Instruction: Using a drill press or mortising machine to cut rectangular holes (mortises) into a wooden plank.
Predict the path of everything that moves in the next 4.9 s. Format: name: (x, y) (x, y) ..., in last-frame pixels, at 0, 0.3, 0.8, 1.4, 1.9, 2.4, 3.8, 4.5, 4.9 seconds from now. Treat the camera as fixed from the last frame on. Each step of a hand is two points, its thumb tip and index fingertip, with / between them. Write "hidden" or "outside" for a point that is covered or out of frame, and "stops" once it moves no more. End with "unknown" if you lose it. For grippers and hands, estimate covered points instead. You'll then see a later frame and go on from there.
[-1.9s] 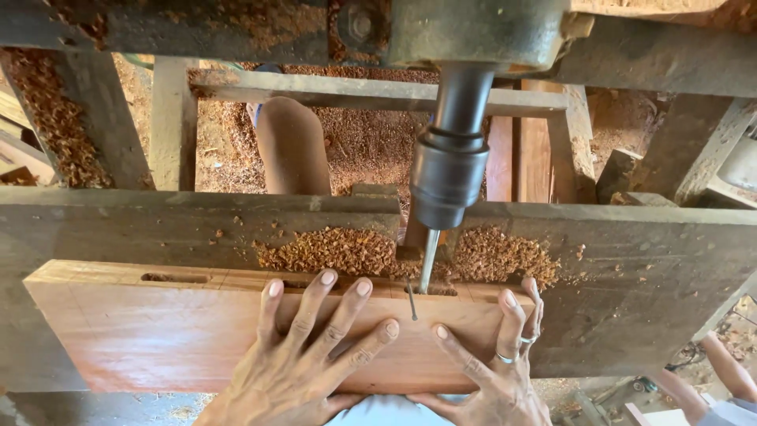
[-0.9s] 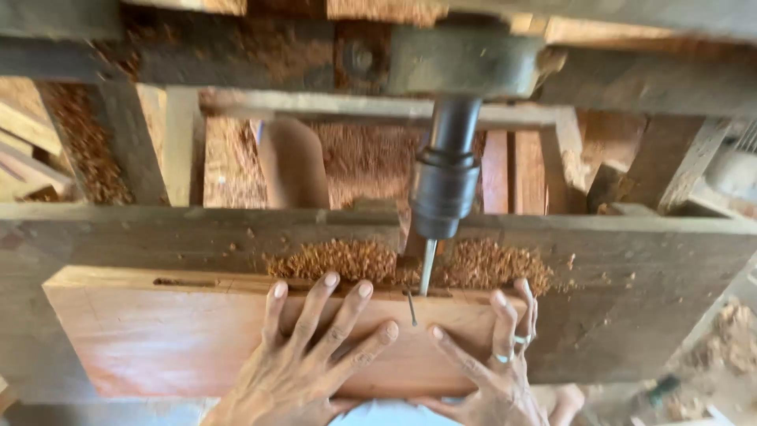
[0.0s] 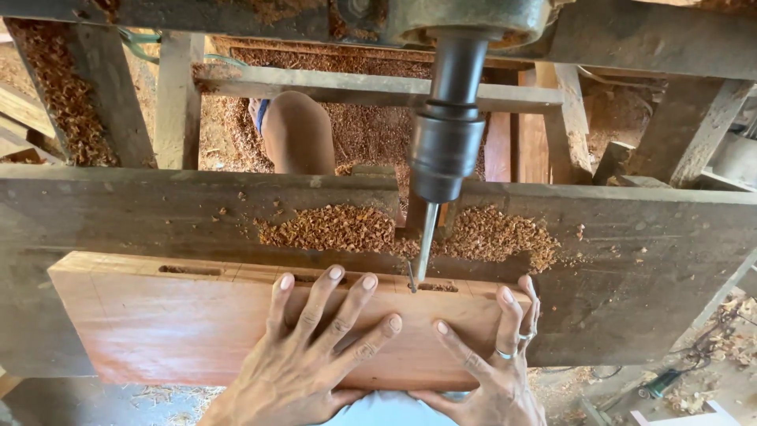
reddish wooden plank with mortise slots: (295, 324) (293, 322) (290, 321) (293, 327) (293, 324) (305, 331) (277, 334) (268, 330) (270, 344)
left hand: (360, 402)/(393, 322) (363, 400)/(392, 319) (360, 403)/(393, 321) (366, 403)/(389, 321) (368, 396)/(393, 313) (363, 407)/(378, 322) (340, 402)/(365, 321) (343, 409)/(357, 319) (339, 381)/(352, 319)
right hand: (415, 393)/(434, 331) (415, 393)/(434, 329) (415, 391)/(436, 327) (416, 393)/(433, 329) (418, 387)/(434, 321) (427, 393)/(438, 329) (412, 395)/(427, 332) (408, 395)/(417, 330) (407, 397)/(420, 332)

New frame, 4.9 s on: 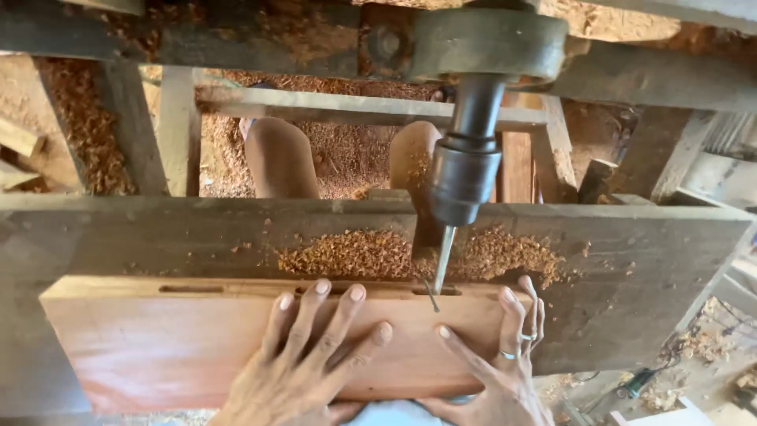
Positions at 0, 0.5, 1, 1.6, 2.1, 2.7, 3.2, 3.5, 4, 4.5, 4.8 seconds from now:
reddish wooden plank with mortise slots: (290, 344) (308, 324) (314, 329) (303, 319) (327, 317) (307, 335) (327, 341) (308, 351) (317, 343) (323, 341) (280, 336)
left hand: (357, 382)/(376, 319) (357, 404)/(385, 320) (365, 408)/(394, 321) (353, 398)/(386, 312) (370, 401)/(406, 315) (353, 398)/(382, 316) (372, 397)/(406, 328) (347, 404)/(379, 327) (365, 408)/(392, 328) (375, 413)/(408, 331) (342, 408)/(379, 327)
right hand: (422, 398)/(439, 334) (426, 394)/(439, 333) (431, 380)/(447, 325) (425, 393)/(436, 326) (435, 398)/(448, 326) (420, 395)/(433, 326) (437, 399)/(457, 333) (416, 405)/(427, 330) (424, 403)/(440, 333) (435, 396)/(457, 329) (414, 395)/(430, 330)

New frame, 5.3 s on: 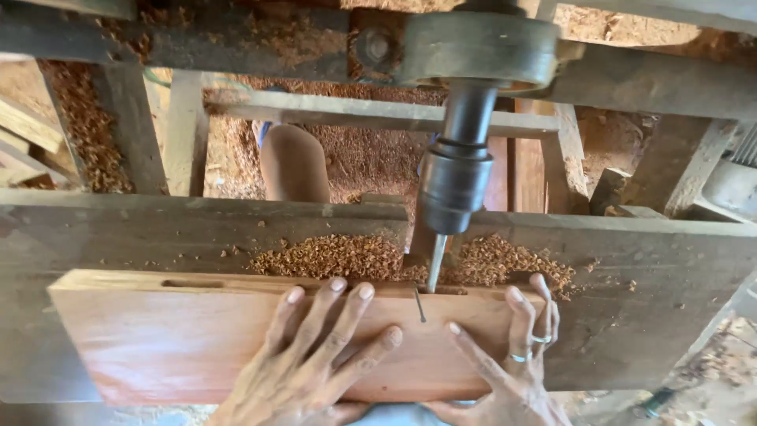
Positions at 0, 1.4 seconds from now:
reddish wooden plank with mortise slots: (302, 340) outside
left hand: (362, 420)/(388, 327) outside
right hand: (425, 396)/(444, 326) outside

